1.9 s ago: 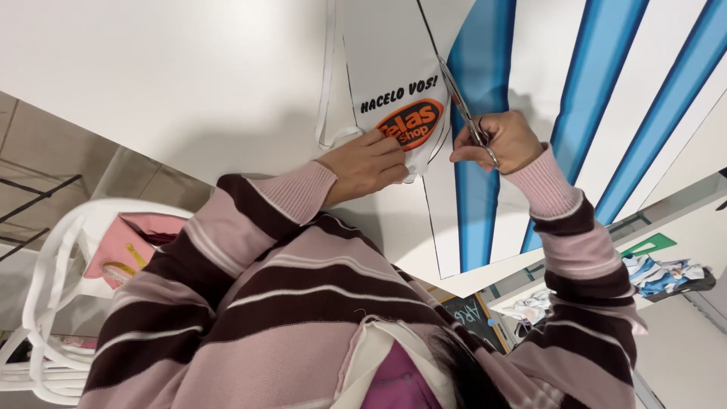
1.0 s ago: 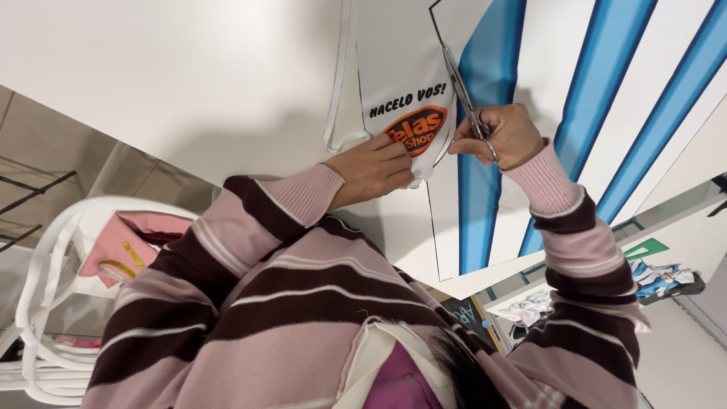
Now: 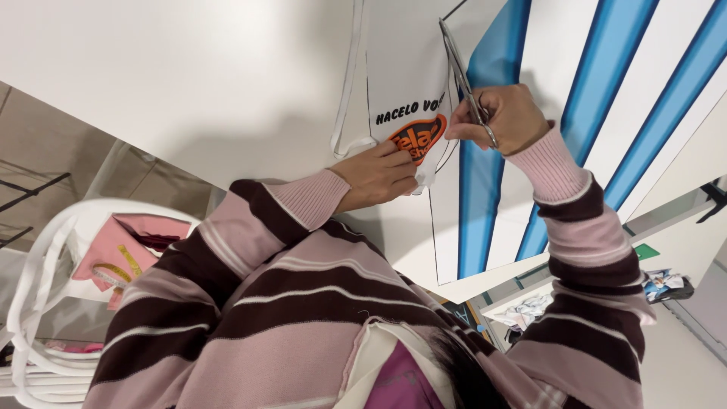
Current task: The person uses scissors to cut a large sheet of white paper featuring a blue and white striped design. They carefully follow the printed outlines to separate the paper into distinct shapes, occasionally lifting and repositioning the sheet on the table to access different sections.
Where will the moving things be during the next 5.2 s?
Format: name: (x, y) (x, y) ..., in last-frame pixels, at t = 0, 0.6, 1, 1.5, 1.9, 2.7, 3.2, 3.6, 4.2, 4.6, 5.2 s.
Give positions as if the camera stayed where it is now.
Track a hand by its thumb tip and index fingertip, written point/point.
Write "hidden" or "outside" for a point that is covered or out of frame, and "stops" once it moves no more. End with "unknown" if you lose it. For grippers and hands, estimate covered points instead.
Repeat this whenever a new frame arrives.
metal scissors: (469, 93) (469, 82) (479, 132) (458, 233) (460, 245) (368, 161) (370, 153) (369, 153) (379, 142) (379, 140) (399, 134)
blue and white striped sheet: (582, 108) (582, 108) (582, 108) (530, 132) (505, 154) (493, 165) stops
white offcut with orange logo: (411, 116) (412, 117) (376, 99) (306, 60) (332, 136) (342, 173) (350, 158) (356, 153) stops
left hand: (407, 192)/(406, 185) (406, 193)/(406, 185) (321, 116)/(320, 107) (359, 78)/(369, 21) (329, 168)/(340, 131) (347, 175)/(373, 121) (349, 170)/(375, 110) (352, 165)/(377, 103) (351, 168)/(374, 105) (354, 165)/(375, 105) (348, 169)/(377, 109)
right hand: (446, 133)/(460, 128) (446, 124)/(463, 121) (451, 166)/(465, 147) (442, 222)/(464, 225) (449, 230)/(466, 238) (353, 170)/(347, 172) (350, 156)/(343, 163) (348, 156)/(342, 164) (360, 145)/(351, 156) (355, 145)/(351, 155) (382, 137)/(367, 148)

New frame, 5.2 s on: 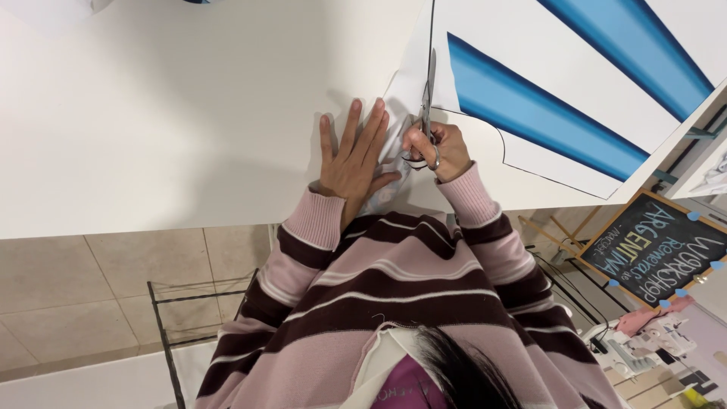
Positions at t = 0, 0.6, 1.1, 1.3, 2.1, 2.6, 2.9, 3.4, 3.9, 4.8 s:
metal scissors: (428, 116) (430, 112) (434, 95) (434, 94) (439, 77) (445, 56) (442, 53) (439, 48) (512, 72) (560, 98)
blue and white striped sheet: (577, 70) (577, 70) (577, 70) (577, 70) (577, 70) (577, 70) (577, 70) (577, 70) (577, 70) (479, 7)
white offcut with orange logo: (393, 157) (396, 154) (400, 151) (401, 150) (403, 148) (402, 145) (402, 144) (398, 145) (228, 9) (85, 44)
left hand: (396, 178)/(383, 114) (397, 172)/(385, 112) (398, 172)/(387, 114) (397, 172)/(388, 118) (396, 172)/(387, 122) (396, 172)/(389, 124) (396, 170)/(391, 125) (394, 167)/(401, 130) (227, 44)/(230, 2) outside
right hand: (410, 131)/(408, 147) (410, 132)/(416, 146) (417, 113)/(417, 131) (414, 114)/(418, 131) (419, 95)/(423, 117) (425, 72)/(423, 98) (420, 73)/(425, 97) (419, 66)/(421, 93) (483, 76)/(480, 81) (520, 96)/(581, 86)

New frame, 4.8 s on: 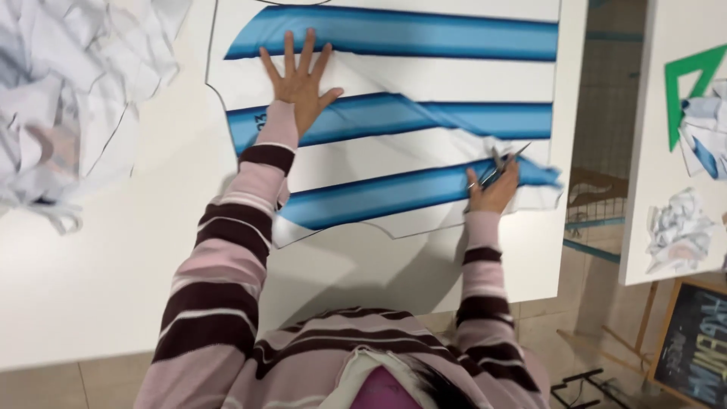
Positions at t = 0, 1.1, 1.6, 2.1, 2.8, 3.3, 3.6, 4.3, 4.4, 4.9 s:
metal scissors: (500, 167) (375, 265) (334, 281) (334, 265) (338, 266) (339, 268) (340, 262) (339, 259) stops
blue and white striped sheet: (398, 114) (421, 165) (409, 191) (398, 202) (395, 198) (395, 195) (394, 194) (393, 190) stops
narrow white strip: hidden (307, 195) (308, 212) (313, 214) (316, 213) (317, 215) (315, 215) (308, 214) stops
left hand: (341, 88)/(328, 43) (325, 235)/(330, 223) (327, 233)/(325, 241) (329, 238)/(329, 244) (330, 236)/(330, 242) (329, 238)/(328, 243) (328, 239)/(328, 243) (319, 241)/(319, 246) stops
right hand: (467, 171)/(512, 155) (362, 276)/(377, 260) (325, 300)/(326, 300) (318, 279)/(322, 286) (320, 286)/(330, 293) (324, 289)/(332, 295) (325, 281)/(331, 286) (326, 283)/(339, 287) (326, 284)/(340, 288) (331, 280)/(343, 284)

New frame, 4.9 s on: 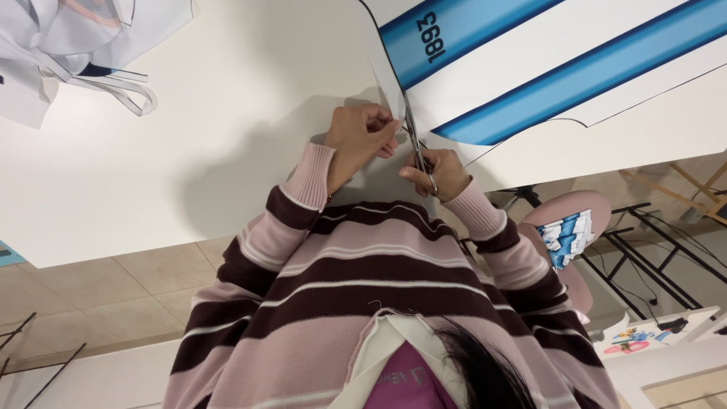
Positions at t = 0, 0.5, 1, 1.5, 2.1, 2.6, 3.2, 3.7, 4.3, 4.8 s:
metal scissors: (416, 141) (419, 132) (421, 131) (421, 116) (425, 116) (425, 105) (425, 90) (429, 84) (436, 75) (449, 65)
blue and white striped sheet: (534, 45) (540, 42) (540, 37) (542, 28) (542, 25) (541, 23) (541, 24) (545, 25) (545, 20) (596, 46)
narrow white strip: (387, 77) (390, 80) (390, 79) (388, 74) (393, 74) (395, 72) (398, 71) (399, 72) (402, 78) (409, 84)
left hand: (399, 122)/(395, 128) (399, 125)/(396, 131) (398, 126)/(395, 136) (395, 131)/(394, 136) (397, 133)/(394, 137) (397, 134)/(394, 140) (399, 137)/(394, 143) (400, 139)/(397, 145) (399, 144)/(396, 150) (400, 152)/(396, 155)
right hand: (401, 172)/(413, 177) (405, 167)/(419, 169) (407, 167)/(421, 170) (405, 150)/(417, 150) (409, 144)/(421, 149) (408, 134)/(422, 141) (409, 119)/(418, 128) (414, 116)/(425, 123) (421, 110)/(432, 115) (436, 107)/(449, 106)

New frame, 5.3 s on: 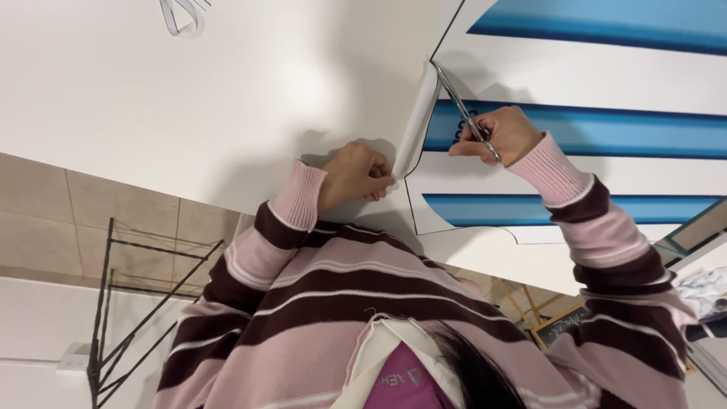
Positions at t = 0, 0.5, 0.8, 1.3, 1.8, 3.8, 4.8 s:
metal scissors: (466, 114) (472, 102) (473, 98) (564, 101) (641, 99) hidden (393, 146)
blue and white striped sheet: (596, 127) (596, 127) (596, 127) (596, 127) (611, 93) outside outside
narrow white strip: (416, 123) (419, 126) (416, 121) (300, 91) outside stops
left hand: (392, 181)/(387, 184) (391, 186)/(386, 189) (390, 180)/(385, 183) (260, 103)/(261, 102) (435, 62)/outside outside (307, 48)/(297, 11)
right hand: (452, 154)/(468, 153) (460, 146)/(482, 139) (461, 142)/(485, 135) (523, 107)/(540, 95) (617, 85)/(675, 91) outside (379, 170)/(381, 164)

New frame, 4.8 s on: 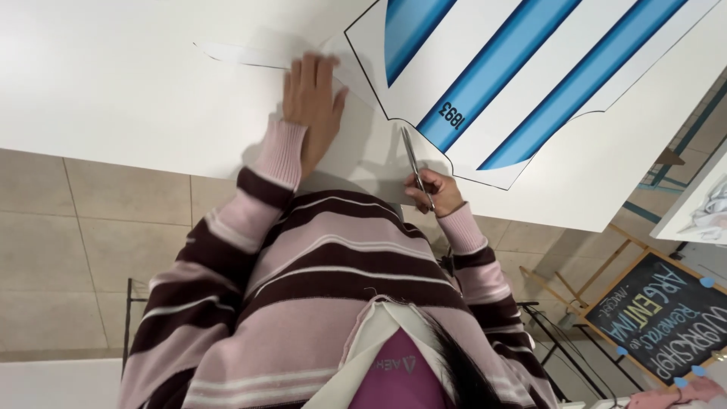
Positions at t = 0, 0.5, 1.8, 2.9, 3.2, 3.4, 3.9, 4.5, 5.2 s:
metal scissors: (416, 169) (398, 154) (401, 154) (394, 139) (396, 134) (396, 132) (395, 122) (395, 115) (394, 107)
blue and white striped sheet: (534, 45) (506, 41) (498, 37) (502, 32) (504, 27) (502, 23) (505, 21) stops
left hand: (342, 95)/(336, 66) (369, 121)/(375, 124) (370, 117)/(374, 123) (372, 119)/(376, 127) (375, 122)/(378, 126) (375, 121)/(379, 127) (376, 126)/(378, 134) (380, 133)/(378, 139) (382, 139)/(378, 148)
right hand: (405, 192)/(406, 187) (391, 176)/(394, 174) (391, 179)/(402, 181) (385, 165)/(397, 169) (385, 159)/(397, 164) (386, 160)/(399, 165) (386, 149)/(398, 155) (386, 140)/(396, 147) (384, 131)/(393, 138)

